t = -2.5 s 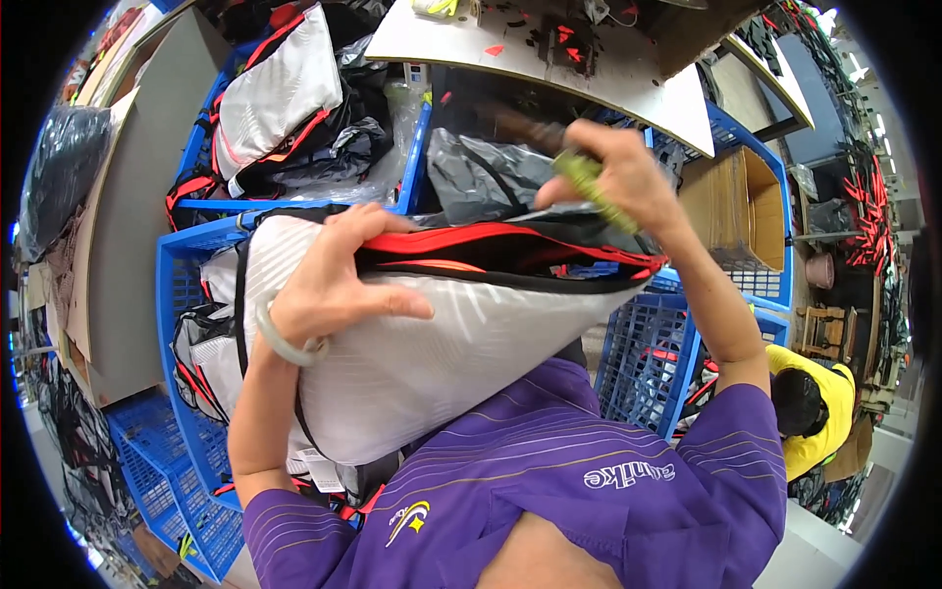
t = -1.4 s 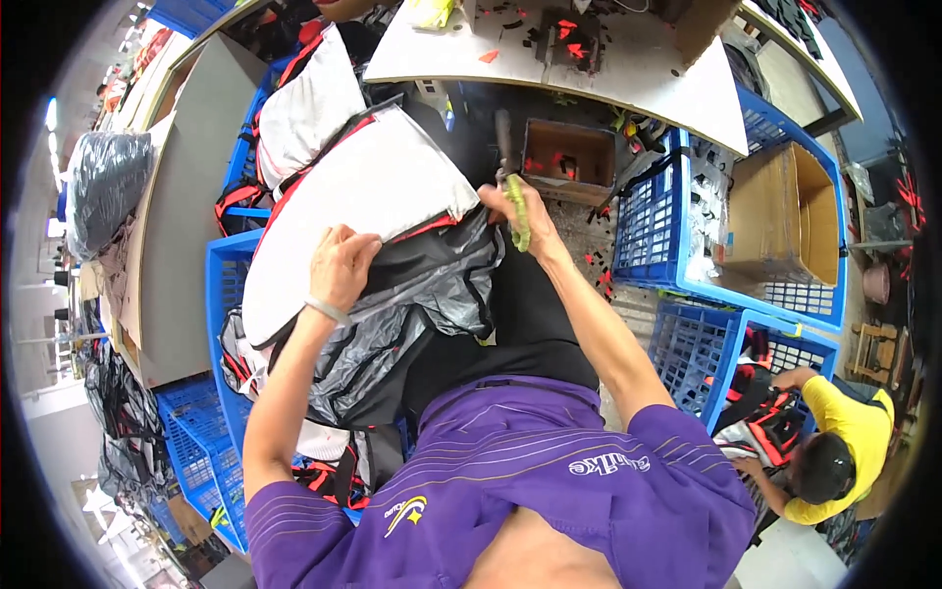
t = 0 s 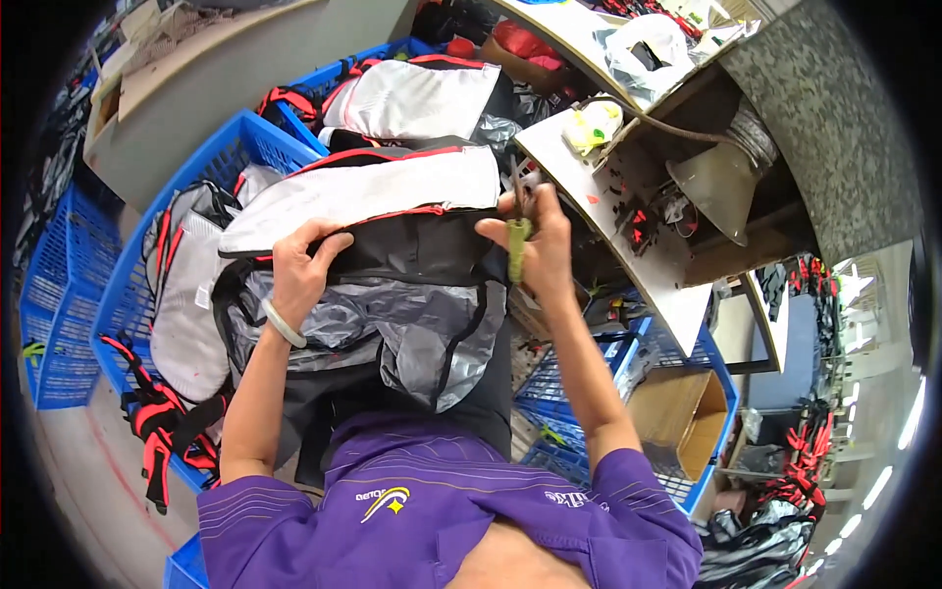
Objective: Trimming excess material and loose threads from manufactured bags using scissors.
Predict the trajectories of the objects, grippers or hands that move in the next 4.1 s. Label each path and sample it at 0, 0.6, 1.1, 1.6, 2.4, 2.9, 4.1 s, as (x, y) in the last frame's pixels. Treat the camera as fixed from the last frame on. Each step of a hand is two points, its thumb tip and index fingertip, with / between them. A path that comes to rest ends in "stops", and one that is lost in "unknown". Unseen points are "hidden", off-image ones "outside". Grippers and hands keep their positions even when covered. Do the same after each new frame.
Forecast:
scissors with yellow-green wrapped handles: (520, 224) (520, 223) (526, 226) (467, 230) (495, 209) (424, 255) (420, 204)
white and black bag with red zipper: (368, 243) (369, 237) (369, 233) (354, 245) (350, 251) (374, 260) (370, 243)
left hand: (344, 239)/(344, 231) (363, 242)/(359, 235) (362, 237)/(355, 233) (368, 259)/(344, 252) (323, 274)/(307, 266) (381, 315)/(360, 302) (335, 237)/(325, 237)
right hand: (476, 231)/(514, 209) (521, 264)/(535, 199) (519, 263)/(553, 222) (475, 277)/(493, 214) (472, 236)/(506, 212) (410, 266)/(409, 276) (391, 235)/(419, 203)

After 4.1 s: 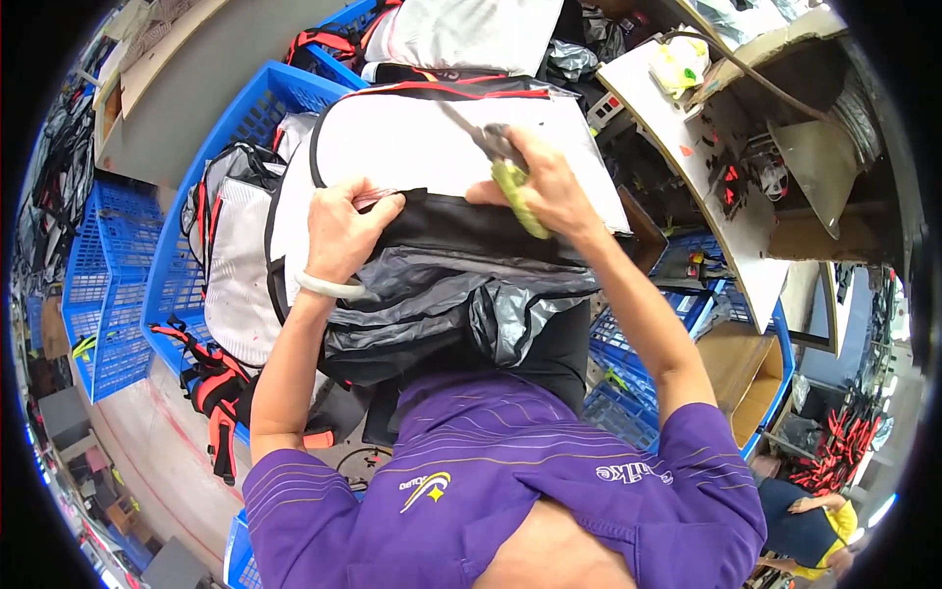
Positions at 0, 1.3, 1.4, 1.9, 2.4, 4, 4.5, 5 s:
scissors with yellow-green wrapped handles: (500, 159) (487, 195) (486, 195) (483, 197) (475, 192) hidden (642, 381) (639, 386)
white and black bag with red zipper: (442, 206) (451, 198) (449, 198) (449, 198) (450, 191) outside (553, 49) (553, 49)
left hand: (397, 200)/(385, 199) (397, 197)/(378, 206) (397, 198)/(377, 207) (398, 206)/(375, 171) (398, 206)/(354, 145) outside (465, 198)/(459, 171) (408, 214)/(404, 187)
right hand: (467, 199)/(498, 155) (489, 245)/(507, 188) (490, 244)/(512, 191) (484, 241)/(519, 197) (476, 239)/(498, 186) (690, 13)/(698, 0) (634, 374)/(630, 389) (626, 378)/(620, 393)

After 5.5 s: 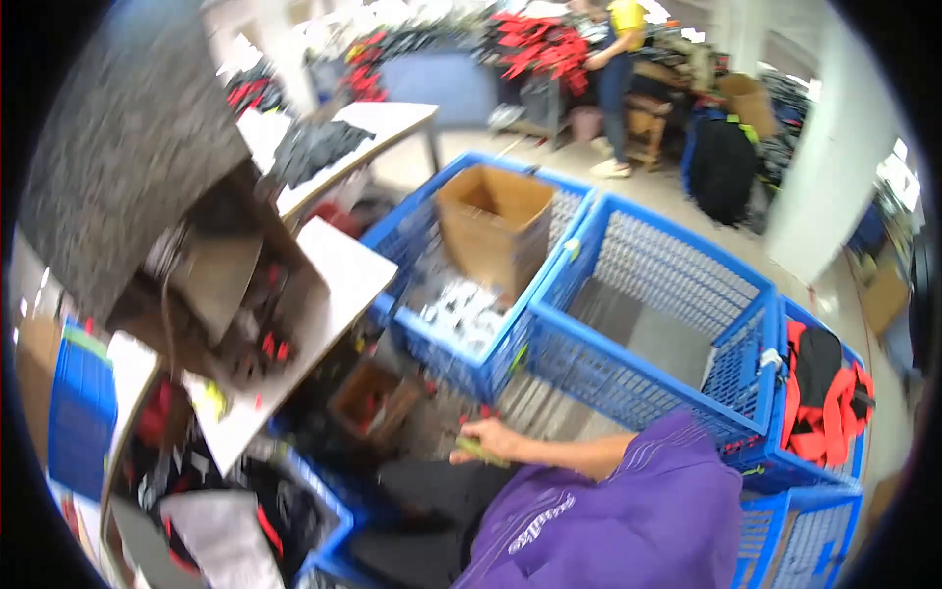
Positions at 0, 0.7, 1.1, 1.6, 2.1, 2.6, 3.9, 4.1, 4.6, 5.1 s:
scissors with yellow-green wrapped handles: (468, 443) (527, 432) (521, 394) (491, 294) (498, 390) (480, 407) (488, 400) (488, 400) (515, 365) (446, 326)
left hand: (381, 581)/(358, 587) (380, 536)/(364, 550) (390, 583)/outside (391, 578)/outside (377, 583)/outside (378, 574)/outside (362, 528)/(371, 531) (365, 516)/(377, 516) (361, 536)/(379, 534) (322, 547)/(318, 551)
right hand: (455, 460)/(476, 447) (513, 449)/(536, 438) (508, 397)/(519, 418) (489, 287)/(479, 296) (483, 395)/(498, 409) (465, 412)/(483, 425) (473, 409)/(494, 423) (473, 409)/(495, 422) (499, 359)/(510, 379) (433, 320)/(437, 329)

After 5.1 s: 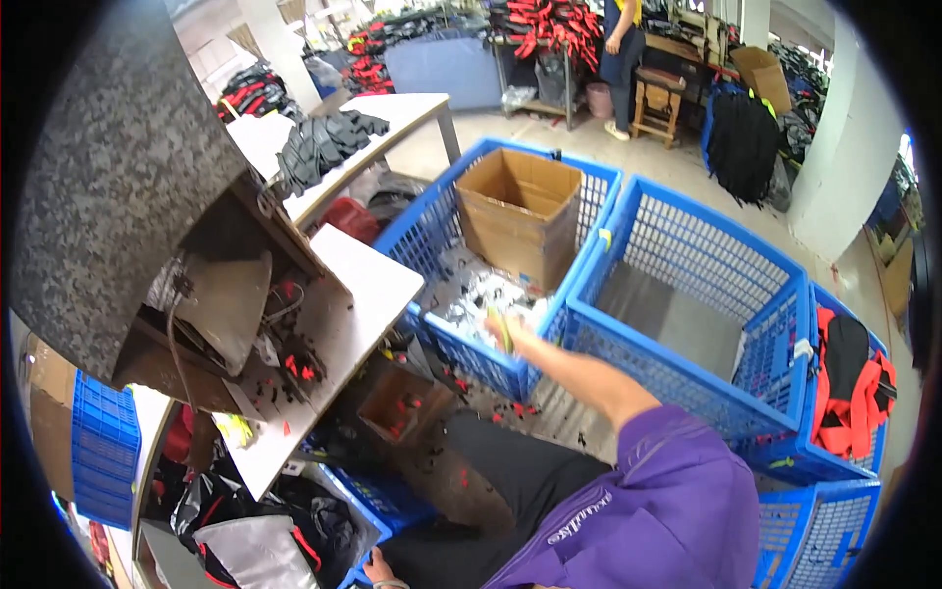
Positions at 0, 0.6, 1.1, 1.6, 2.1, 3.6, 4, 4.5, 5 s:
scissors with yellow-green wrapped handles: (499, 324) (497, 443) (507, 427) (502, 427) (527, 420) (536, 425) (508, 428) (364, 573) outside
left hand: (368, 545)/(363, 549) (414, 523)/(385, 529) (409, 526)/(383, 532) outside (426, 570)/(426, 582) outside outside (555, 519)/(523, 522) outside
right hand: (485, 318)/(489, 328) (491, 463)/(512, 444) (497, 442)/(516, 440) (492, 438)/(510, 442) (515, 420)/(521, 432) (519, 427)/(539, 438) (481, 426)/(502, 431) (372, 588)/(373, 581) outside

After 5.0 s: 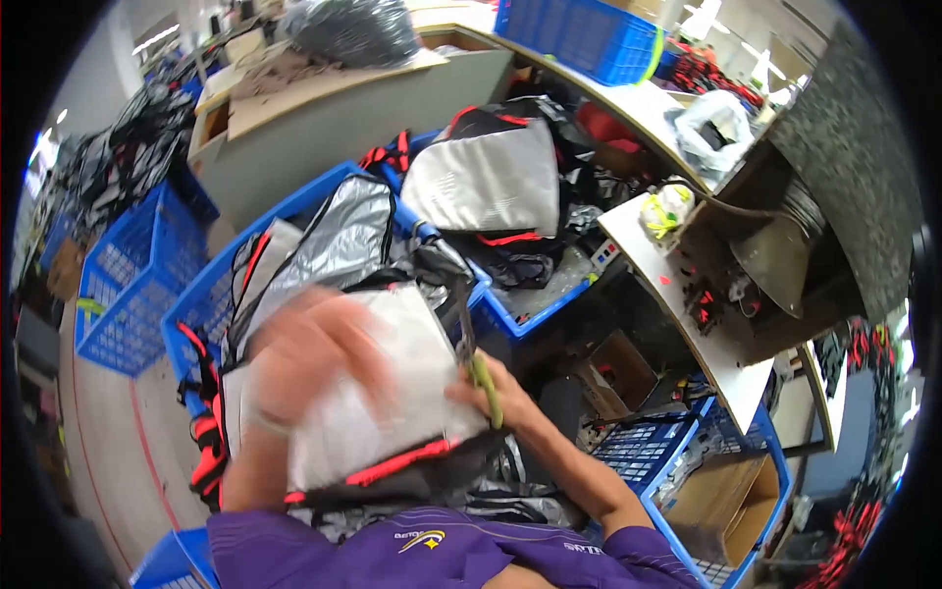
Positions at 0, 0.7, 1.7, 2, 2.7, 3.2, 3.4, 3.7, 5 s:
scissors with yellow-green wrapped handles: (475, 362) (572, 381) (674, 466) (685, 461) (669, 464) (696, 406) (689, 374) (694, 410) (614, 349)
white and black bag with red zipper and lettering: (361, 390) (429, 370) (604, 457) (651, 446) (599, 423) (550, 405) (536, 390) (523, 405) (530, 420)
left hand: (330, 362)/(381, 331) (319, 141)/(286, 166) (590, 436)/(589, 425) (644, 388)/(669, 359) (614, 420)/(615, 432) (552, 349)/(550, 335) (483, 364)/(484, 354) (522, 349)/(528, 328) (545, 348)/(544, 333)
right hand: (449, 392)/(467, 379) (550, 394)/(569, 384) (660, 463)/(665, 466) (681, 451)/(660, 451) (651, 451)/(665, 453) (670, 401)/(681, 403) (669, 373)/(678, 379) (671, 406)/(679, 414) (583, 366)/(604, 351)

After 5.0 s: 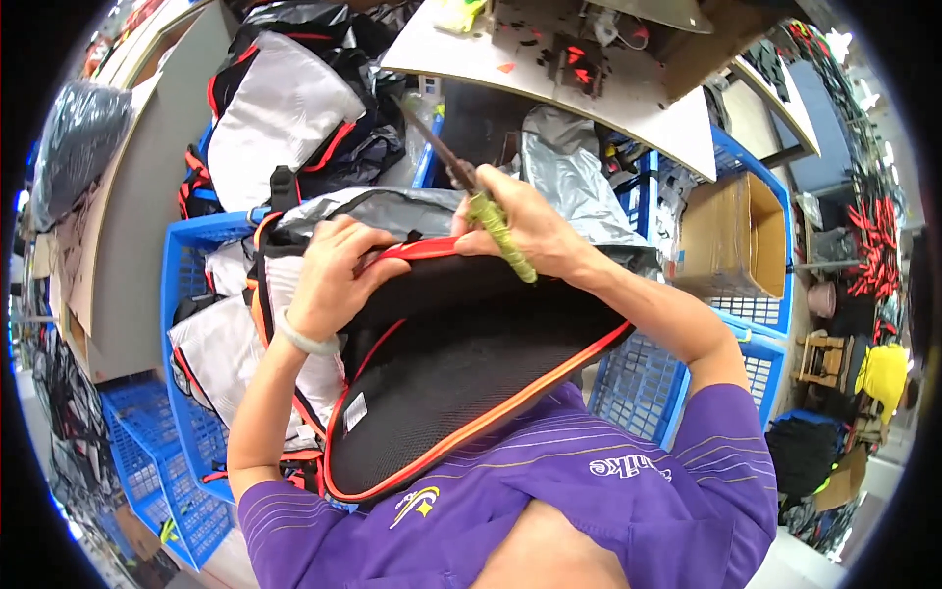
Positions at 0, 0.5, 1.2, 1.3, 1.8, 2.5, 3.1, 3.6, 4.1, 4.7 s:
scissors with yellow-green wrapped handles: (478, 200) (423, 191) (507, 224) (500, 224) (496, 224) (651, 194) (532, 191) (558, 263) (557, 266) (565, 201)
white and black bag with red zipper and lettering: (442, 346) (416, 333) (420, 332) (421, 332) (418, 329) (394, 247) (389, 230) (415, 259) (419, 257) (428, 254)
left hand: (401, 258)/(390, 242) (383, 247)/(375, 258) (382, 247)/(377, 258) (381, 247)/(377, 258) (383, 249)/(375, 260) (319, 181)/(326, 184) (403, 317)/(400, 307) (402, 157)/(407, 135) (425, 142)/(420, 144) (408, 292)/(391, 289)
right hand: (454, 247)/(469, 210) (403, 242)/(422, 207) (507, 276)/(532, 207) (505, 276)/(527, 207) (491, 277)/(530, 215) (611, 211)/(634, 186) (508, 192)/(538, 185) (532, 255)/(562, 254) (533, 255)/(563, 259) (546, 202)/(571, 206)

